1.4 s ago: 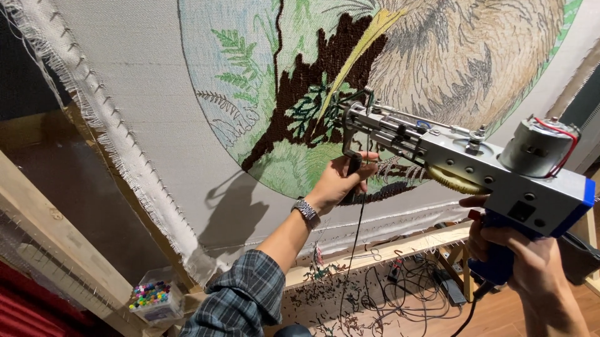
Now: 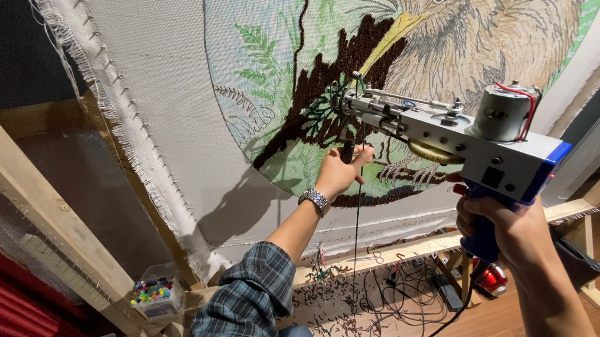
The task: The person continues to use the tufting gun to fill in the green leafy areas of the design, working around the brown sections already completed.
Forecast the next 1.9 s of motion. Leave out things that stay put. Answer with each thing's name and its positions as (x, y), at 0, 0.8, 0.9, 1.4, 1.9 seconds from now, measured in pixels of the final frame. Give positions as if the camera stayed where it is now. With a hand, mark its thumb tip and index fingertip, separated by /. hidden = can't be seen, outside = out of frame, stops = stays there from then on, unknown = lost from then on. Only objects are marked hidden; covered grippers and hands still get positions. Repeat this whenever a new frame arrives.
silver and blue tufting gun: (469, 145) (430, 117) (424, 117) (433, 111) (500, 143)
left hand: (372, 149)/(369, 152) (356, 128)/(362, 135) (354, 126)/(362, 134) (354, 122)/(343, 130) (391, 144)/(391, 147)
right hand: (466, 208)/(455, 186) (429, 177)/(436, 175) (426, 175)/(430, 177) (434, 169)/(435, 168) (504, 215)/(481, 179)

